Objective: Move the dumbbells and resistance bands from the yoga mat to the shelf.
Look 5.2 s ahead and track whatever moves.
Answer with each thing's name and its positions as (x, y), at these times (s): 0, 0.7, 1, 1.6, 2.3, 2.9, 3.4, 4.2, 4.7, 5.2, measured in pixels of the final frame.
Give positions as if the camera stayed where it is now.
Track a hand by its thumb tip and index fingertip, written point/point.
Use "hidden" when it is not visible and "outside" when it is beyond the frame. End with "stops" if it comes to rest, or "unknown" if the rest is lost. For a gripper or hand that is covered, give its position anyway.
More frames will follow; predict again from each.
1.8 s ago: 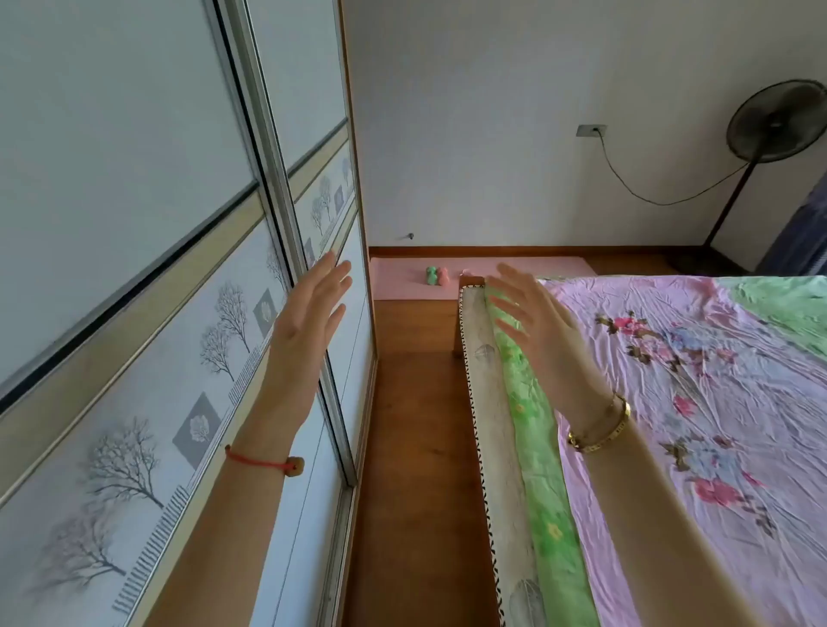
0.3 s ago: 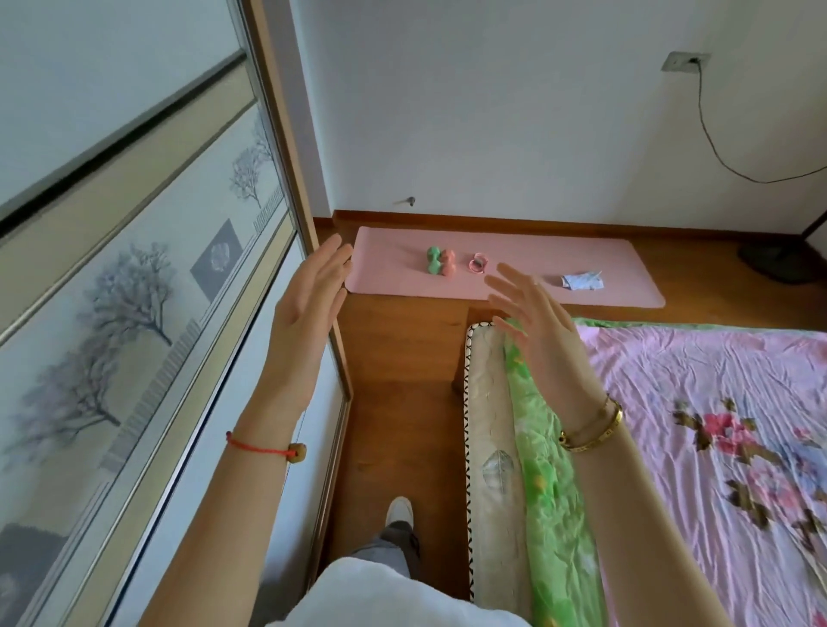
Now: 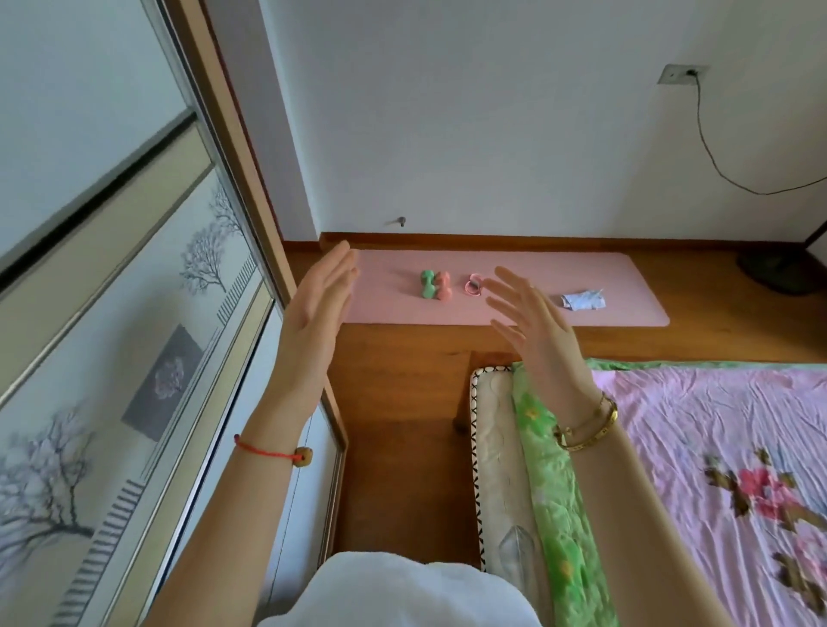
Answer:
left hand: (355, 271)/(349, 240) (397, 128)/(391, 125) (405, 106)/(399, 105) (423, 88)/(421, 88) (433, 85)/(429, 90) (436, 150)/(434, 154) (422, 227)/(422, 227) (428, 280)/(430, 282) (430, 285)/(430, 284) (421, 275)/(421, 272)
right hand: (524, 283)/(495, 271) (490, 136)/(477, 154) (486, 108)/(475, 132) (489, 100)/(479, 113) (487, 111)/(478, 121) (478, 166)/(471, 174) (456, 234)/(453, 240) (431, 277)/(430, 282) (427, 282)/(428, 284) (418, 273)/(419, 277)

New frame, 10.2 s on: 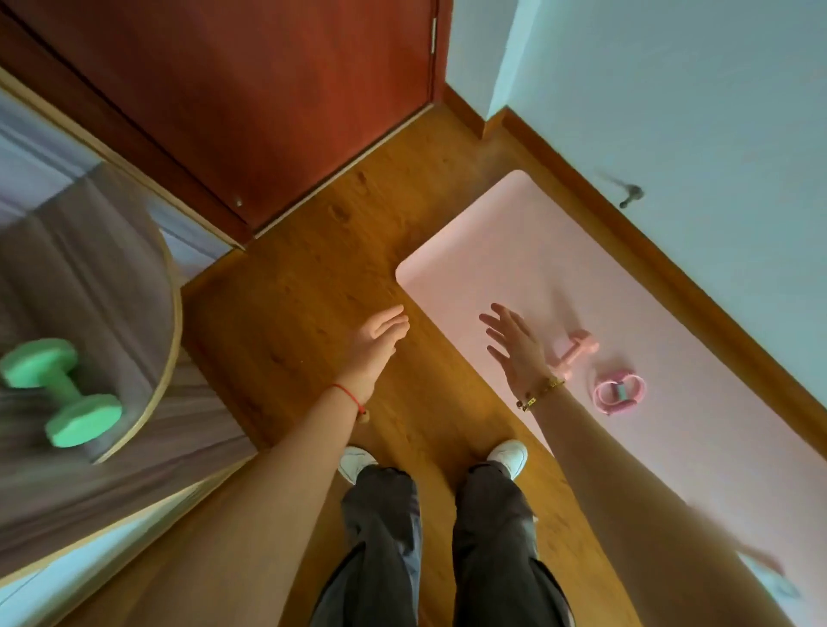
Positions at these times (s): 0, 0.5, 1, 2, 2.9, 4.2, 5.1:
pink dumbbell: (571, 356) (571, 356) (571, 356) (570, 355) (577, 316) (173, 326) (147, 341)
left hand: (405, 321)/(407, 310) (587, 332)/(577, 324) (600, 352)/(593, 346) (578, 377)/(577, 366) (623, 355)/(620, 331) (138, 396)/(163, 397) (126, 391)/(134, 398)
right hand: (503, 312)/(491, 310) (671, 368)/(656, 364) (648, 385)/(636, 384) (572, 360)/(568, 358) (587, 327)/(580, 321) (160, 346)/(143, 347) (129, 348)/(127, 348)

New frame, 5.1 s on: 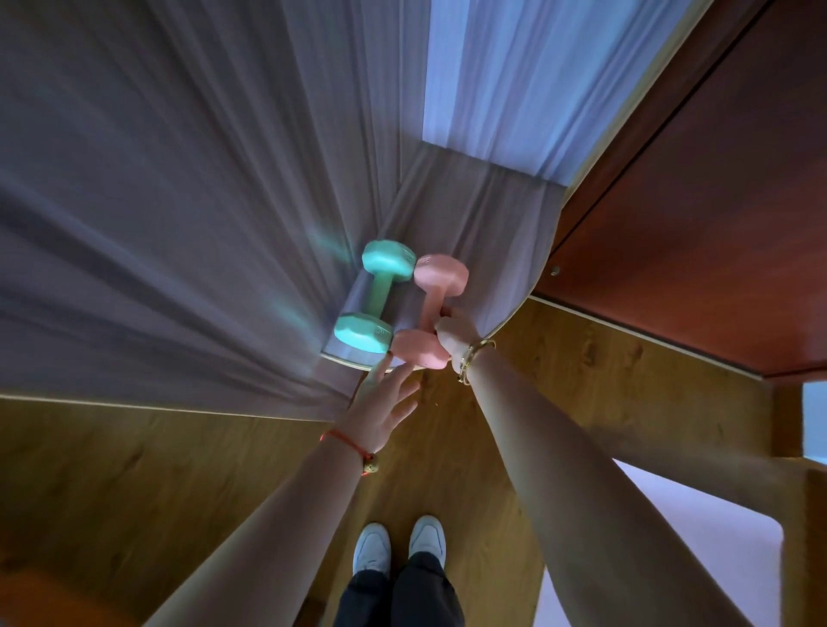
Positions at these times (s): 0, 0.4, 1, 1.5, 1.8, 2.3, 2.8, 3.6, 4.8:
left hand: (416, 363)/(396, 354) (416, 368)/(399, 357) (526, 477)/(522, 461) outside outside outside outside outside outside
right hand: (440, 324)/(431, 315) (444, 314)/(435, 321) (580, 490)/(562, 478) outside outside outside outside outside outside

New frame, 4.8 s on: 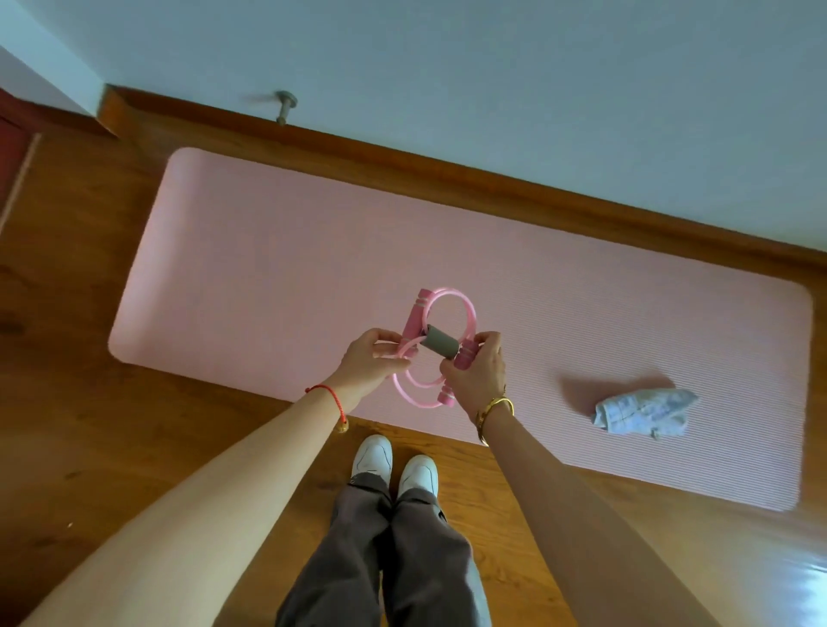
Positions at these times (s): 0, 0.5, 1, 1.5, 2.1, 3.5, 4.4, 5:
pink figure-eight resistance band: (439, 344) (355, 436) outside outside outside outside outside outside
left hand: (413, 357)/(402, 342) (308, 479)/(298, 440) outside outside unknown
right hand: (445, 368)/(471, 343) (374, 472)/(413, 421) outside/(119, 576) outside outside outside outside outside

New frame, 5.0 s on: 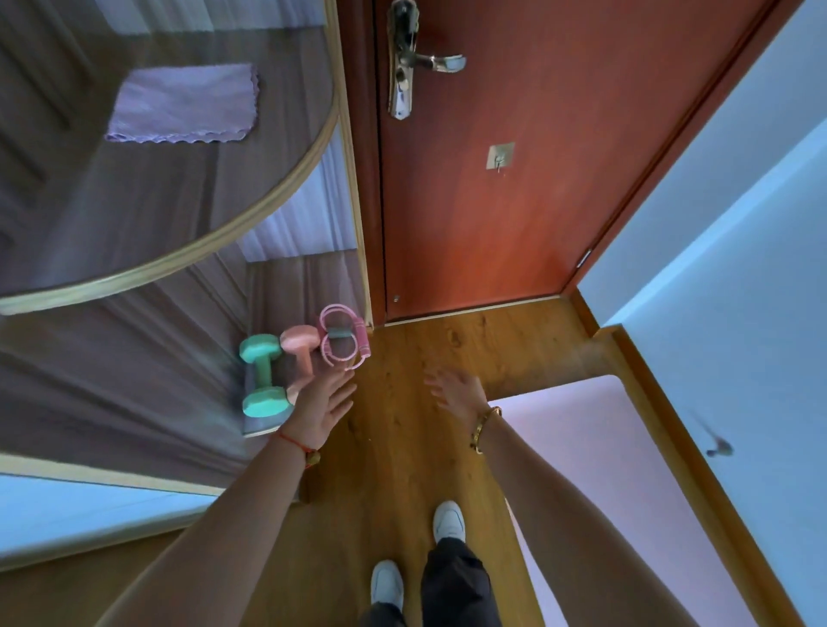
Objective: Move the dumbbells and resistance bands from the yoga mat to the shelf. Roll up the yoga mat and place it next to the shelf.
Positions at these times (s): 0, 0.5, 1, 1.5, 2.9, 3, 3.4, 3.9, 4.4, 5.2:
left hand: (345, 360)/(347, 360) (368, 357)/(373, 356) (513, 405)/(518, 400) (782, 599)/(789, 590) unknown
right hand: (437, 375)/(429, 375) (459, 371)/(451, 369) (619, 459)/(602, 457) outside unknown

